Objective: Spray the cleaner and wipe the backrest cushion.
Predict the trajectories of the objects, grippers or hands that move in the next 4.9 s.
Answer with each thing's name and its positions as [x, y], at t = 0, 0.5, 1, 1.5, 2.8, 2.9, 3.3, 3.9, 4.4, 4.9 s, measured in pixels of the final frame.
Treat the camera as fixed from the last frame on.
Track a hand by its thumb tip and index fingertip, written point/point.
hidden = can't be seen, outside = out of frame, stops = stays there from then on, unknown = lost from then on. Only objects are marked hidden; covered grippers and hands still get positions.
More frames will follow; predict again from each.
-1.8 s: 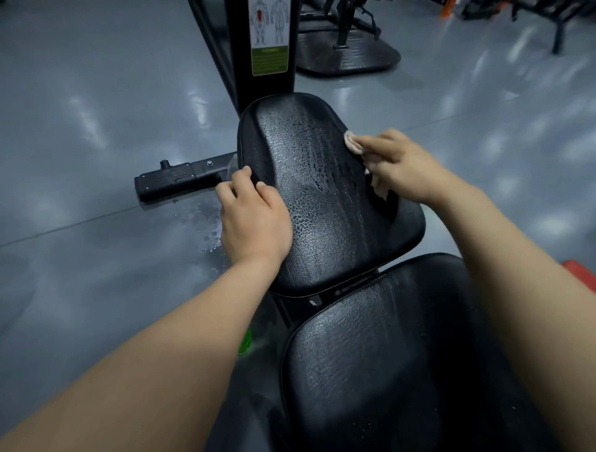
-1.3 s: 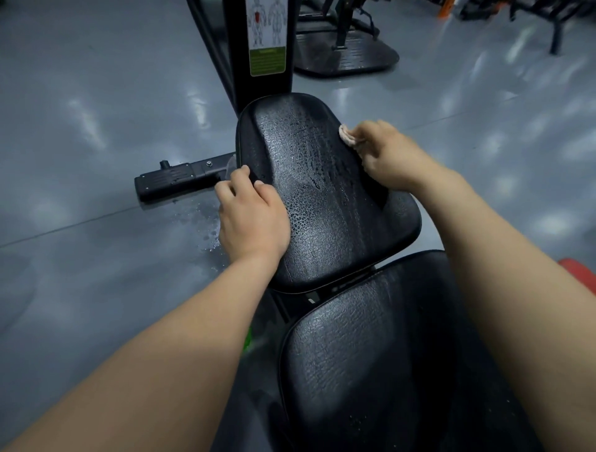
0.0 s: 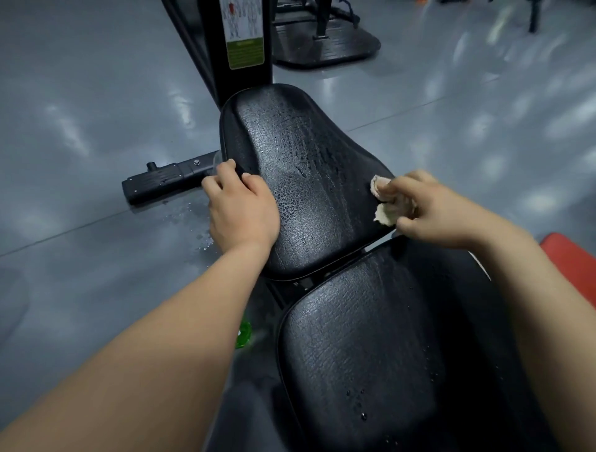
beige cloth: [384, 200] [370, 205] [375, 206] [371, 200] [347, 169] [345, 158] [342, 198] [318, 171] [307, 209] [295, 211]
right hand: [394, 217]/[380, 202] [372, 213]/[376, 213] [385, 222]/[370, 199] [392, 222]/[362, 186] [371, 186]/[345, 159] [358, 174]/[342, 150] [358, 202]/[334, 190] [328, 172]/[309, 166] [324, 209]/[296, 204] [318, 215]/[284, 205]

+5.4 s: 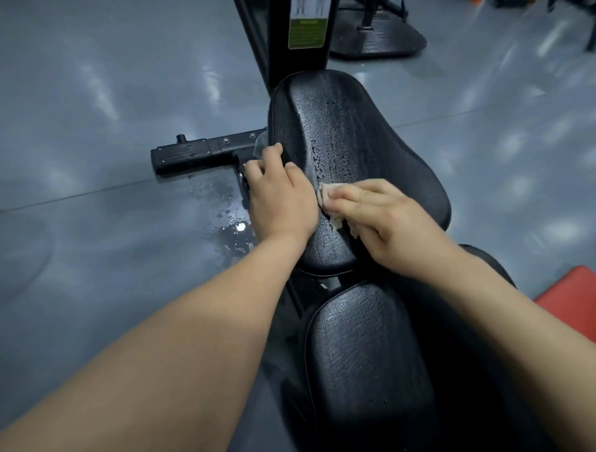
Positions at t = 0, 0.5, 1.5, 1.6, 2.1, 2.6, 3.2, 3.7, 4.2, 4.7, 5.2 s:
beige cloth: [331, 201] [334, 155] [376, 235] [416, 224] [430, 236] [413, 220] [392, 146] [370, 118] [336, 162] [312, 158] [298, 93]
left hand: [284, 164]/[279, 146] [278, 169]/[277, 147] [277, 171]/[276, 148] [276, 171]/[276, 149] [276, 171]/[276, 150] [277, 171]/[277, 149] [277, 170]/[278, 148] [277, 172]/[276, 148] [278, 170]/[279, 147] [284, 197]/[274, 185] [281, 229]/[273, 195]
right hand: [354, 212]/[324, 203] [353, 168]/[328, 155] [410, 240]/[380, 245] [444, 236]/[416, 236] [469, 250]/[430, 255] [444, 231]/[416, 236] [412, 165]/[387, 154] [379, 122]/[361, 122] [364, 169]/[330, 161] [343, 169]/[313, 166] [321, 102]/[295, 104]

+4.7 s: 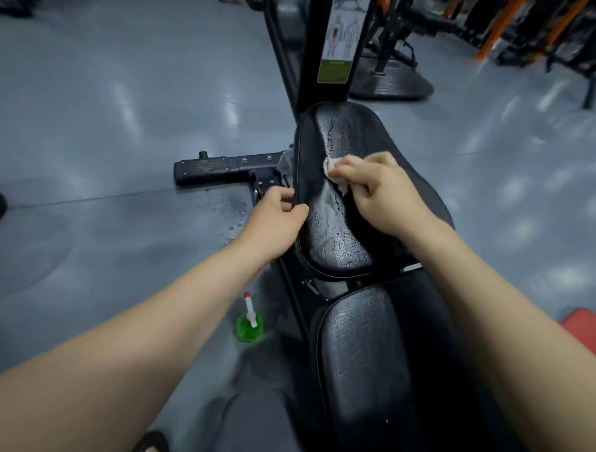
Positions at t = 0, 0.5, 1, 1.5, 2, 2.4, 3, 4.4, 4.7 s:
beige cloth: [333, 172] [327, 118] [322, 106] [308, 144] [314, 215] [304, 195] [306, 249] [360, 225] [332, 215]
left hand: [306, 204]/[297, 194] [301, 232]/[296, 202] [299, 233]/[295, 200] [298, 237]/[297, 205] [277, 244]/[293, 214] [270, 242]/[291, 217] [279, 218]/[295, 214] [294, 228]/[298, 214] [281, 242]/[297, 212]
right hand: [360, 184]/[333, 180] [344, 127]/[321, 128] [336, 107]/[316, 110] [329, 142]/[301, 146] [341, 216]/[310, 219] [318, 193]/[298, 202] [321, 245]/[296, 255] [376, 225]/[354, 229] [348, 214]/[327, 219]

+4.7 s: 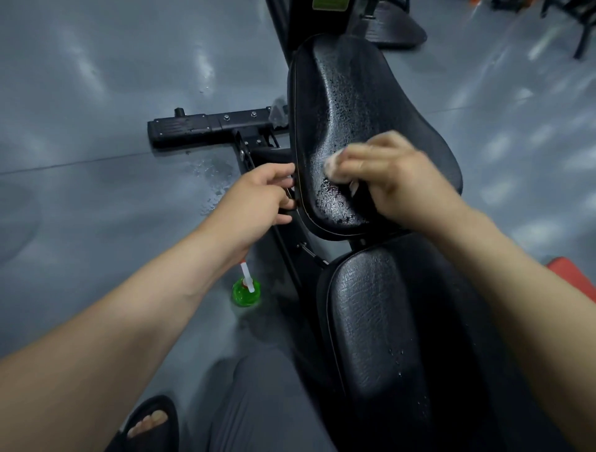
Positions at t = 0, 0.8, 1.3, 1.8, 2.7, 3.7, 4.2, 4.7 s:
beige cloth: [335, 168] [353, 126] [403, 117] [427, 164] [437, 259] stops
light blue-green cloth: hidden hidden hidden hidden hidden outside outside [337, 44]
left hand: [279, 200]/[296, 166] [296, 195]/[302, 163] [302, 191]/[309, 158] [322, 189]/[309, 146] [299, 101]/[292, 74] outside outside outside
right hand: [357, 164]/[332, 171] [374, 128]/[349, 134] [415, 115]/[396, 119] [449, 175]/[426, 162] [397, 109]/[385, 103] outside outside outside/[397, 15]

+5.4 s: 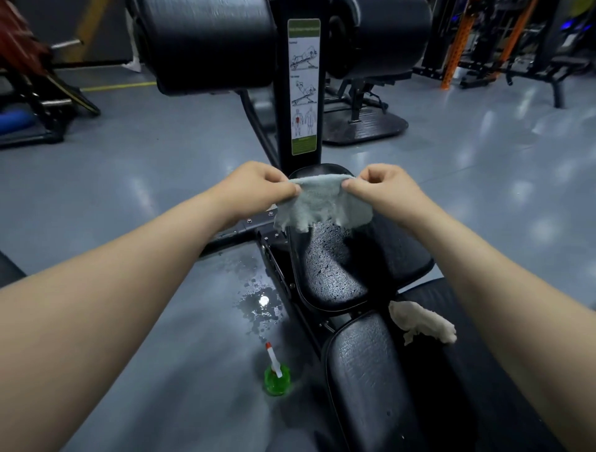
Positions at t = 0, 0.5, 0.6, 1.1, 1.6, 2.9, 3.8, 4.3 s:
light blue-green cloth: [323, 202] [311, 205] [330, 189] [332, 182] [319, 162] [336, 167] [324, 201] [310, 190]
left hand: [298, 190]/[287, 203] [278, 153]/[297, 185] [277, 178]/[283, 190] [309, 224]/[284, 197] [308, 228]/[286, 209] [306, 225]/[284, 203] stops
right hand: [343, 183]/[361, 192] [313, 200]/[309, 201] [332, 182]/[328, 183] [340, 194]/[335, 175] [324, 166]/[319, 159] [336, 168]/[337, 169] [329, 208]/[318, 198] [315, 198]/[306, 190]

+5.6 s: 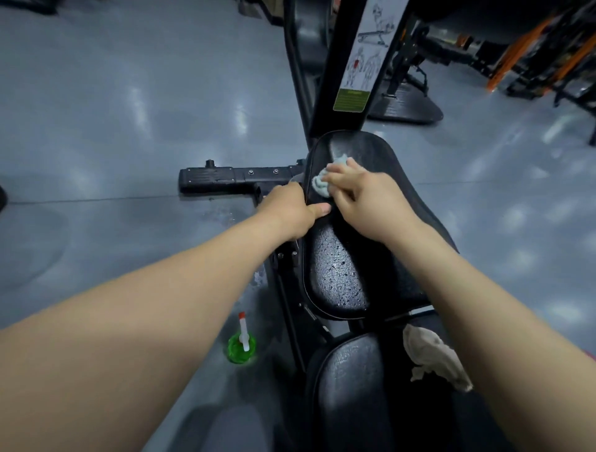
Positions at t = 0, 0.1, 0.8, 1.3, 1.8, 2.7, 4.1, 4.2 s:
light blue-green cloth: [326, 178] [320, 169] [304, 165] [309, 208] [317, 203] [357, 199] [393, 170] [393, 171]
left hand: [330, 206]/[304, 198] [330, 205]/[303, 200] [308, 237]/[300, 228] [277, 242]/[298, 237] [292, 234]/[305, 234] [339, 236]/[334, 200] [353, 204]/[355, 187] [352, 206]/[356, 188]
right hand: [332, 191]/[319, 181] [328, 176]/[315, 167] [311, 169]/[298, 163] [321, 215]/[303, 207] [334, 212]/[312, 200] [368, 207]/[362, 204] [404, 180]/[394, 180] [404, 180]/[394, 182]

